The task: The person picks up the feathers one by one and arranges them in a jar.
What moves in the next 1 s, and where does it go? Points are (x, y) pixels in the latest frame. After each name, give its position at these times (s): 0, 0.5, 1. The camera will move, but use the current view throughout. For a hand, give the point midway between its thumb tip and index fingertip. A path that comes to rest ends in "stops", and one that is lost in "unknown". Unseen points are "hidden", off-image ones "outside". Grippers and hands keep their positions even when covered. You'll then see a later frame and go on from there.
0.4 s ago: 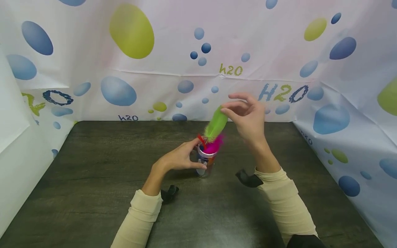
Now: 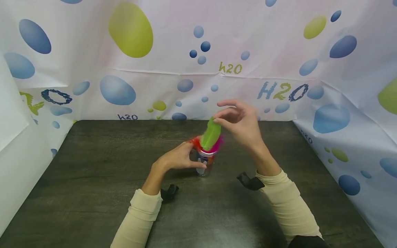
green feather: (210, 135) (209, 142) (210, 146)
right hand: (215, 114) (208, 125) (210, 130)

